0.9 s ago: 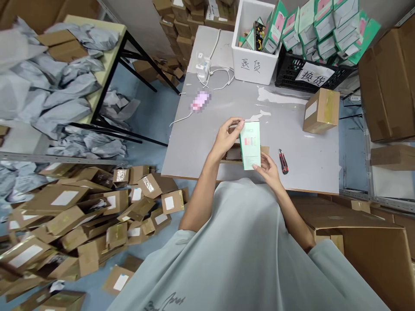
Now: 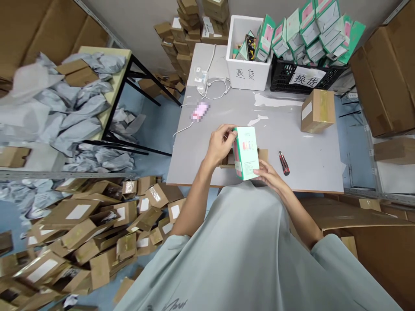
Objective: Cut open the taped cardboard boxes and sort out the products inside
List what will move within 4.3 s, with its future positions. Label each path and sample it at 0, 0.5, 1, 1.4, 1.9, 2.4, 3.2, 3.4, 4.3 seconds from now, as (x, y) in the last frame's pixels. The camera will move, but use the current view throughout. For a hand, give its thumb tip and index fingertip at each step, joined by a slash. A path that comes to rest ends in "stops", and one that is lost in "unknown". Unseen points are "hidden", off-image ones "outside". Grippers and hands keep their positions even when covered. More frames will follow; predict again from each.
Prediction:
green and pink product box: (246, 153) (252, 160) (238, 144) (251, 115) (259, 56) (269, 17) (277, 28) stops
open empty cardboard box: (243, 160) (243, 160) (243, 160) (243, 160) (243, 160) (243, 160) (243, 160) (240, 158) (184, 216)
left hand: (234, 133)/(239, 132) (236, 144)/(231, 152) (232, 123)/(234, 122) (240, 129)/(239, 129) (251, 71)/(247, 77) unknown
right hand: (253, 171)/(252, 163) (264, 154)/(250, 162) (242, 159)/(246, 157) (248, 130)/(255, 133) (259, 69)/(260, 78) (268, 35)/(270, 39) (270, 139)/(268, 141) (266, 157)/(264, 159) (205, 203)/(209, 190)

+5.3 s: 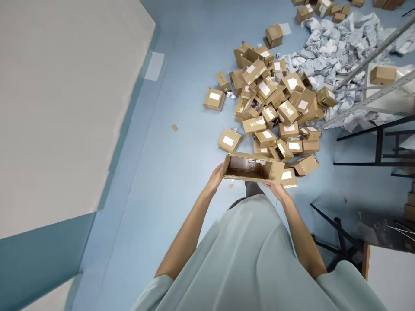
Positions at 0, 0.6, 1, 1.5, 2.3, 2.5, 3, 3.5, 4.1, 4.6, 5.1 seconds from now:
open empty cardboard box: (252, 168) (200, 92) (192, 52) (222, 38) hidden hidden hidden hidden hidden hidden hidden
left hand: (227, 163)/(230, 163) (182, 91)/(191, 102) (167, 44)/(174, 54) (194, 101)/(196, 106) (259, 281)/(259, 258) outside/(282, 286) outside outside outside outside outside
right hand: (268, 175)/(265, 168) (219, 107)/(223, 108) (209, 79)/(209, 81) (197, 113)/(196, 118) outside/(249, 294) outside outside outside outside outside outside

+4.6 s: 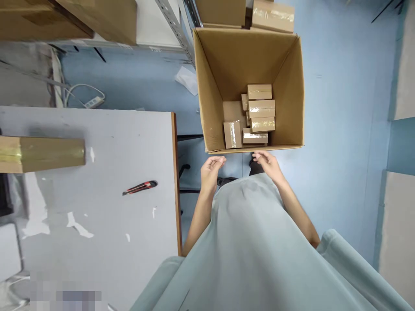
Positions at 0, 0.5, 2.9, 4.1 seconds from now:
large squarish taped cardboard box: (232, 135) (232, 135) (238, 114) (126, 240)
left hand: (223, 158)/(221, 160) (260, 135)/(256, 137) (232, 119)/(229, 119) (123, 268)/(127, 262)
right hand: (255, 154)/(253, 153) (264, 127)/(262, 128) (244, 112)/(251, 107) (101, 264)/(116, 236)

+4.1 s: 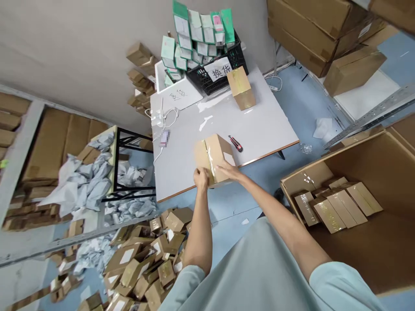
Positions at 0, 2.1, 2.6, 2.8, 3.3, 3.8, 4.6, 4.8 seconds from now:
narrow cardboard box with yellow tape: (328, 216) (343, 207) (291, 146) (252, 139) (243, 136) (241, 140) stops
left hand: (203, 169)/(205, 169) (339, 192)/(342, 187) (267, 137)/(264, 125) (236, 133)/(234, 124) (269, 144)/(273, 137) (330, 204)/(335, 203) (323, 202)/(326, 197) (324, 202)/(326, 197)

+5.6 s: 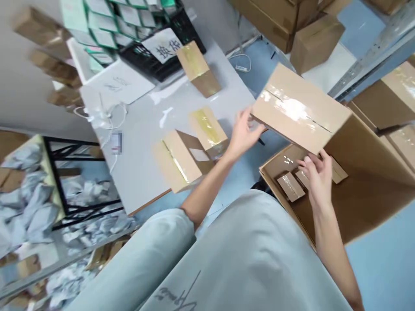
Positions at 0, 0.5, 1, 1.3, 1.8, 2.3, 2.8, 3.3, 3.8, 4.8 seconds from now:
long cardboard box with clear tape: (300, 110) (232, 120) (229, 122) stops
small taped cardboard box with white label: (337, 171) (337, 171) (337, 171) (337, 171) (337, 171) (326, 169) (312, 183) (330, 198) (208, 196) (85, 175)
left hand: (260, 126)/(257, 103) (214, 116)/(206, 111) (301, 183)/(304, 177) (301, 183)/(304, 178) (309, 167)/(310, 166) (314, 166)/(316, 164) (299, 179)/(290, 169) (299, 187)/(295, 173) (176, 214)/(173, 193) (51, 185)/(56, 180)
right hand: (305, 157)/(316, 146) (228, 151)/(235, 142) (307, 193)/(307, 193) (324, 198)/(323, 197) (325, 182)/(329, 184) (326, 180)/(327, 179) (311, 194)/(315, 196) (343, 227)/(346, 212) (249, 219)/(261, 190) (111, 196)/(132, 180)

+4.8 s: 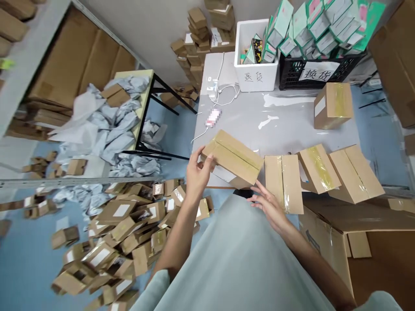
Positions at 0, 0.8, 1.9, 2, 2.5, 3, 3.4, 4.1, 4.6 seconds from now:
narrow cardboard box with yellow tape: (318, 168) (318, 168) (318, 168) (318, 168) (315, 162) (265, 111) (263, 107) stops
long cardboard box with clear tape: (355, 174) (355, 174) (355, 174) (355, 174) (355, 174) (355, 174) (346, 175) (319, 143) (291, 118)
small taped cardboard box with white label: (233, 160) (239, 157) (243, 110) (243, 110) (243, 110) (243, 110) (243, 110) (243, 110) (241, 108)
left hand: (211, 155)/(205, 147) (230, 151)/(230, 139) (272, 160)/(276, 152) (281, 158)/(286, 150) (304, 149)/(304, 143) (261, 104)/(259, 96) (290, 143)/(293, 137) (301, 130)/(301, 127) (254, 128)/(249, 111)
right hand: (251, 197)/(252, 180) (235, 172)/(235, 176) (322, 199)/(318, 195) (328, 202)/(324, 198) (328, 186)/(324, 181) (261, 129)/(262, 126) (336, 170)/(342, 166) (322, 156)/(324, 151) (291, 129)/(309, 124)

